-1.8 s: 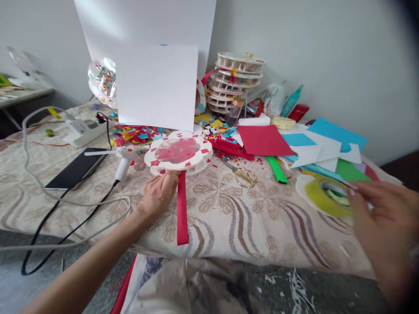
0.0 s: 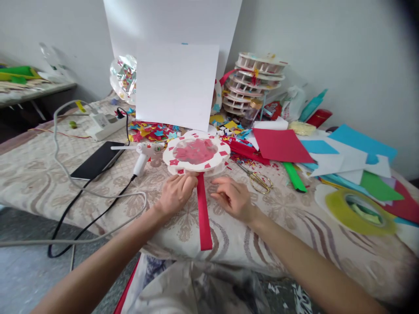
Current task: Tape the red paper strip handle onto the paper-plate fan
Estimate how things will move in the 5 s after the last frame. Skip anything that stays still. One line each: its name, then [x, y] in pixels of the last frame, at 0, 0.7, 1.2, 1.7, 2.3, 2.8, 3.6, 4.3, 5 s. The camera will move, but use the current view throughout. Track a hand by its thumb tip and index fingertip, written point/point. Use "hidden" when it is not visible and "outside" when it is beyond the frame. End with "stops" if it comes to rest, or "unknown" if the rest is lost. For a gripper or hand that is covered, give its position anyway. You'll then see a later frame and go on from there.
red paper strip handle: [204, 212] [206, 215] [203, 213] [204, 215] [207, 217] [215, 214] [211, 217] stops
right hand: [214, 194]/[218, 196] [213, 193]/[204, 188] [216, 188]/[219, 194] [207, 185]/[203, 188] [207, 182]/[202, 185] stops

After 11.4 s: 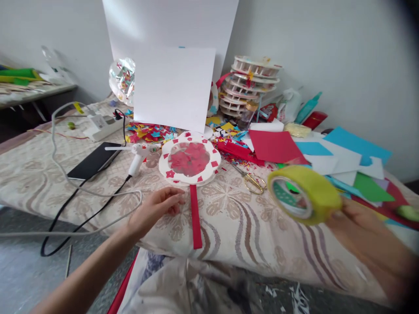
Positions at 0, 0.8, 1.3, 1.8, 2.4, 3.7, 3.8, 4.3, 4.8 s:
yellowish tape roll: [303, 194] [241, 206] [240, 210] [238, 208] [233, 215] stops
gold-handled scissors: [251, 180] [251, 180] [251, 180] [251, 180] [249, 177] [219, 207] [217, 206] [208, 210] [225, 203]
left hand: [185, 195]/[185, 194] [212, 194]/[208, 186] [213, 193]/[215, 195] [204, 211]/[207, 215] [200, 214]/[204, 216] [196, 217]/[202, 217] [196, 218]/[202, 217] [198, 217]/[202, 217] [193, 214]/[193, 211]
right hand: [313, 206]/[296, 196] [250, 229]/[242, 213] [248, 234]/[244, 222] [236, 230]/[238, 226] [255, 184]/[252, 178] [231, 217]/[232, 201] [231, 215]/[229, 202] [224, 207]/[228, 208] [235, 213]/[234, 194]

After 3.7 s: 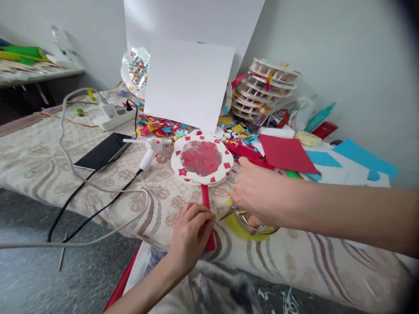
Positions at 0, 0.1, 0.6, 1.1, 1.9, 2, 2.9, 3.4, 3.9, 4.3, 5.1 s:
yellowish tape roll: [249, 222] [249, 222] [249, 222] [249, 222] [249, 222] [249, 222] [259, 217] [307, 215] [351, 216] [359, 221] [359, 221]
gold-handled scissors: [237, 210] [235, 209] [225, 212] [241, 206] [268, 178] [264, 178] stops
small piece of clear tape: hidden hidden hidden [212, 213] [224, 210] [224, 210] [233, 210] [243, 216] [232, 211] [229, 209] [216, 203]
left hand: [211, 218]/[217, 218] [211, 219]/[216, 219] [212, 218]/[216, 219] [207, 214]/[207, 212] [220, 214]/[216, 203] [219, 215]/[217, 203] [230, 212]/[224, 205] [238, 215]/[220, 198] [230, 211]/[222, 204] [209, 198]/[219, 201] [193, 197]/[217, 195]
right hand: [246, 221]/[251, 205] [245, 219]/[249, 207] [239, 210]/[247, 212] [250, 217]/[250, 198] [262, 181]/[272, 184] [263, 179]/[268, 180] [249, 237]/[251, 236] [288, 231]/[294, 228] [333, 216]/[344, 207] [240, 216]/[239, 213] [222, 201]/[219, 201]

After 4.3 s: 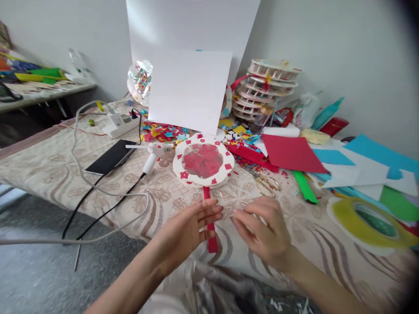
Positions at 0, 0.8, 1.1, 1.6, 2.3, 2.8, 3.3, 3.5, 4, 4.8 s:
red paper strip handle: [210, 222] [210, 222] [210, 222] [210, 222] [210, 222] [210, 222] [210, 222] [210, 222] [210, 222] [215, 211]
small piece of clear tape: [227, 210] [214, 204] [214, 205] [219, 205] [220, 202] [221, 202] [229, 197] [248, 174] hidden hidden
left hand: [205, 200]/[217, 202] [191, 199]/[216, 196] [192, 199]/[217, 197] [190, 197]/[213, 212] [187, 195]/[215, 210] [189, 200]/[222, 195] [194, 209]/[220, 206] [191, 208]/[200, 201] [187, 190]/[187, 188] [204, 179]/[203, 176]
right hand: [238, 218]/[235, 214] [220, 203]/[217, 203] [221, 202]/[216, 200] [231, 209]/[223, 209] [236, 206]/[226, 204] [227, 210]/[224, 203] [239, 195]/[236, 198] [252, 175]/[251, 175] [225, 179]/[225, 177] [228, 169]/[229, 169]

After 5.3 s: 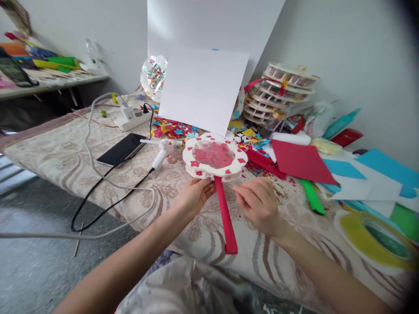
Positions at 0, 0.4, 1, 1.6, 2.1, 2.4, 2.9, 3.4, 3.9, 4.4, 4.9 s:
red paper strip handle: [225, 215] [226, 217] [228, 218] [223, 220] [215, 222] [217, 222] [218, 223] [208, 234] stops
small piece of clear tape: [230, 188] [225, 186] [227, 188] [229, 191] [234, 192] [228, 193] [221, 190] [238, 204] [237, 214] [237, 194] [239, 188]
left hand: [213, 179]/[212, 179] [214, 179]/[212, 179] [216, 180]/[214, 180] [213, 183]/[212, 183] [216, 184]/[214, 178] [220, 187]/[216, 179] [221, 187]/[217, 178] [204, 196]/[196, 182] [236, 210]/[227, 215] [239, 198]/[230, 204] [239, 190]/[230, 196]
right hand: [240, 191]/[232, 191] [234, 189]/[228, 190] [232, 187]/[227, 189] [238, 195]/[232, 193] [243, 196]/[238, 194] [237, 198]/[231, 195] [230, 195]/[225, 193] [247, 206]/[240, 206] [249, 215]/[244, 221] [274, 193]/[274, 185] [278, 202]/[274, 195]

